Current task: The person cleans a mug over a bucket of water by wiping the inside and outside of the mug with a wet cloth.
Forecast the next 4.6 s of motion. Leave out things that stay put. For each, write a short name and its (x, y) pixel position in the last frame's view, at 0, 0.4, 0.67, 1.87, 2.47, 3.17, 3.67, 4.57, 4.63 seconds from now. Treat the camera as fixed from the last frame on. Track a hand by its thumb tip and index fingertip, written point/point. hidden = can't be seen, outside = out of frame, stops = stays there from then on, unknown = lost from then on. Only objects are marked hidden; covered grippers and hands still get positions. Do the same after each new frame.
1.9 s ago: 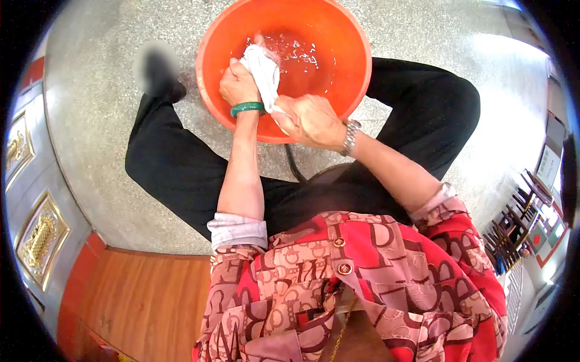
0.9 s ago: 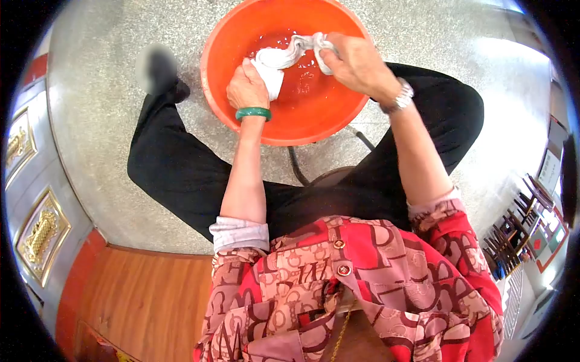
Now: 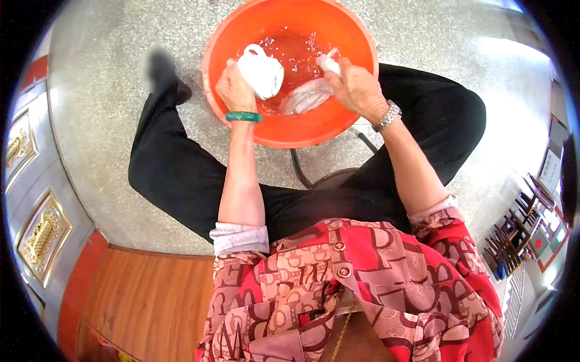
white ceramic mug: (262, 74) (280, 79) (287, 78) (275, 51) (275, 56) (274, 60) (281, 65) (289, 69) (289, 69)
wet white cloth: (312, 89) (307, 91) (312, 89) (309, 50) stops
left hand: (228, 61)/(246, 63) (260, 58)/(268, 74) (278, 63)/(275, 78) (281, 70)/(279, 64) (270, 70)/(274, 72) (266, 74)/(269, 74) (272, 71)/(276, 74) (285, 75)/(284, 77) (285, 75)/(285, 77)
right hand: (327, 70)/(336, 69) (284, 57)/(288, 51) (288, 59)/(291, 60) (298, 62)/(298, 67) (277, 85)/(271, 81) (277, 95)/(271, 80) (282, 90)/(276, 81) (297, 40)/(296, 36) (303, 39)/(300, 36)

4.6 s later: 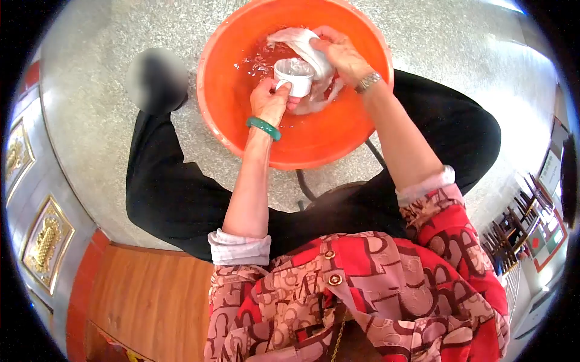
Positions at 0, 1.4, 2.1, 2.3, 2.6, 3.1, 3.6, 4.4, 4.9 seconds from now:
white ceramic mug: (293, 77) (295, 80) (283, 73) (280, 73) (279, 72) (273, 71) (283, 66) (290, 63) (289, 62)
wet white cloth: (314, 56) (307, 78) (324, 89) (310, 96) (293, 97) (289, 82) (302, 97) (308, 97) (307, 96)
left hand: (289, 84)/(288, 85) (285, 89)/(292, 93) (266, 94)/(274, 93) (267, 96)/(275, 94) (272, 96)/(280, 93) (273, 93)/(279, 88) stops
right hand: (309, 44)/(306, 39) (306, 101)/(298, 89) (324, 65)/(321, 68) (306, 80)/(304, 72) (285, 86)/(289, 78) (290, 79)/(294, 71) (296, 78)/(298, 72) (301, 75)/(304, 70) (300, 74)/(303, 69)

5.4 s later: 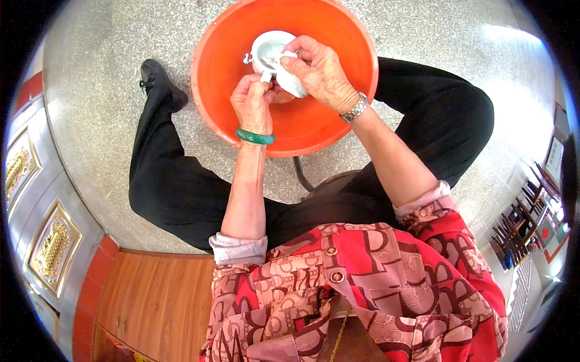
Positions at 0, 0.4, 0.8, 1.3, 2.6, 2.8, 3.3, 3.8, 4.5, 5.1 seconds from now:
white ceramic mug: (273, 54) (272, 54) (264, 59) (260, 56) (267, 52) (268, 48) (274, 66) (267, 60) (261, 68) (273, 70)
wet white cloth: (290, 79) (290, 77) (301, 74) (276, 82) (305, 67) (289, 64) (280, 55) (302, 83) (298, 63) (287, 82)
left hand: (263, 81)/(265, 79) (264, 80)/(268, 78) (235, 73)/(263, 73) (239, 72)/(262, 65) (249, 66)/(260, 67) (263, 69)/(265, 75) (277, 85)/(272, 87) (249, 72)/(256, 87) (251, 75)/(253, 88) (279, 83)/(266, 85)
right hand: (285, 62)/(287, 57) (284, 58)/(287, 54) (303, 55)/(311, 51) (268, 63)/(276, 64) (299, 52)/(302, 45) (288, 55)/(288, 44) (274, 55)/(280, 48) (307, 70)/(311, 64) (295, 55)/(288, 46) (290, 81)/(286, 75)

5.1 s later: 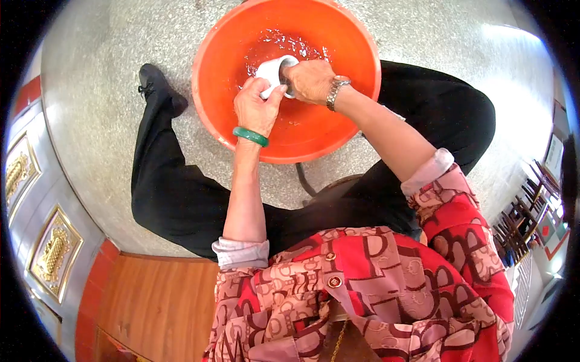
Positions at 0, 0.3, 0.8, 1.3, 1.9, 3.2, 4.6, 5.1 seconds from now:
white ceramic mug: (275, 75) (275, 69) (270, 79) (267, 85) (263, 85) (272, 88) (271, 78) (265, 75)
wet white cloth: (289, 87) (296, 92) (286, 102) (285, 110) (288, 98) (303, 111) (311, 70) (282, 101)
left hand: (281, 89)/(268, 91) (277, 92)/(273, 83) (255, 72)/(256, 69) (251, 67)/(254, 70) (248, 67)/(250, 74) (251, 70)/(256, 71) (246, 70)/(260, 61) (252, 75)/(265, 63)
right hand: (292, 87)/(288, 80) (287, 78)/(285, 82) (278, 89)/(268, 88) (282, 96)/(279, 93) (277, 85)/(275, 92) (295, 99)/(291, 102) (309, 56)/(301, 52) (273, 94)/(273, 73)

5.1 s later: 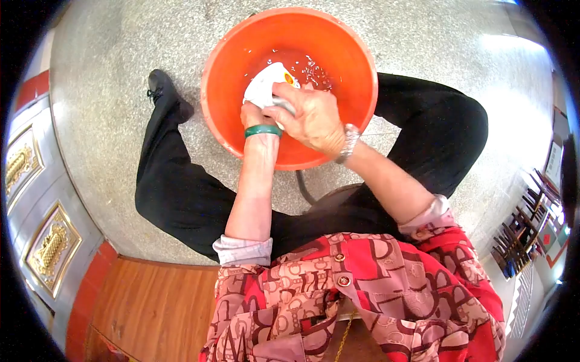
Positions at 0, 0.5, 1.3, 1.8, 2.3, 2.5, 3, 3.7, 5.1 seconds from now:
white ceramic mug: (269, 86) (270, 84) (280, 83) (285, 85) (271, 84) (281, 85) (276, 86) (280, 91) (273, 96)
wet white cloth: (285, 109) (293, 106) (314, 88) (309, 69) (288, 65) (302, 62) (292, 61) (307, 75) (303, 95)
left hand: (257, 85)/(269, 74) (254, 87)/(261, 76) (262, 96)/(258, 80) (287, 91)/(292, 91) (281, 91)/(283, 91) (283, 91)/(286, 92) (282, 94)/(283, 95) (258, 87)/(270, 75) (254, 79)/(262, 79)
right hand: (277, 102)/(277, 83) (280, 97)/(285, 84) (298, 61)/(293, 62) (305, 53)/(297, 58) (290, 73)/(296, 69) (296, 63)/(303, 60) (290, 65)/(300, 64) (300, 59)/(292, 63) (292, 71)/(296, 71)

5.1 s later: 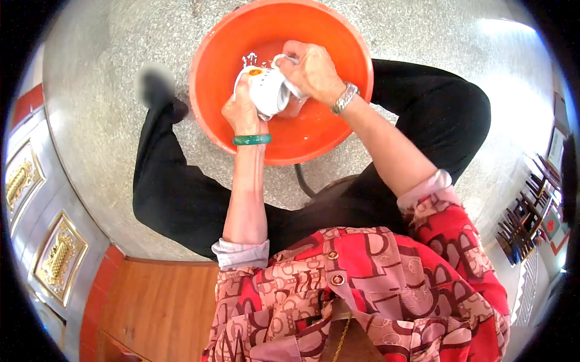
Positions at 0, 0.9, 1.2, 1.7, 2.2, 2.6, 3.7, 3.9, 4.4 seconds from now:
white ceramic mug: (264, 91) (258, 87) (258, 84) (255, 86) (266, 87) (265, 90) (251, 84) (253, 87) (262, 92)
wet white cloth: (294, 87) (266, 74) (263, 80) (266, 87) (291, 75) (285, 76) (274, 96) (279, 97) (289, 101)
right hand: (280, 64)/(285, 62) (256, 71)/(259, 64) (271, 98)/(261, 85) (268, 94)/(268, 83) (282, 57)/(278, 60) (279, 60)/(274, 57) (263, 83)/(266, 67) (264, 67)/(263, 71) (263, 67)/(263, 75)

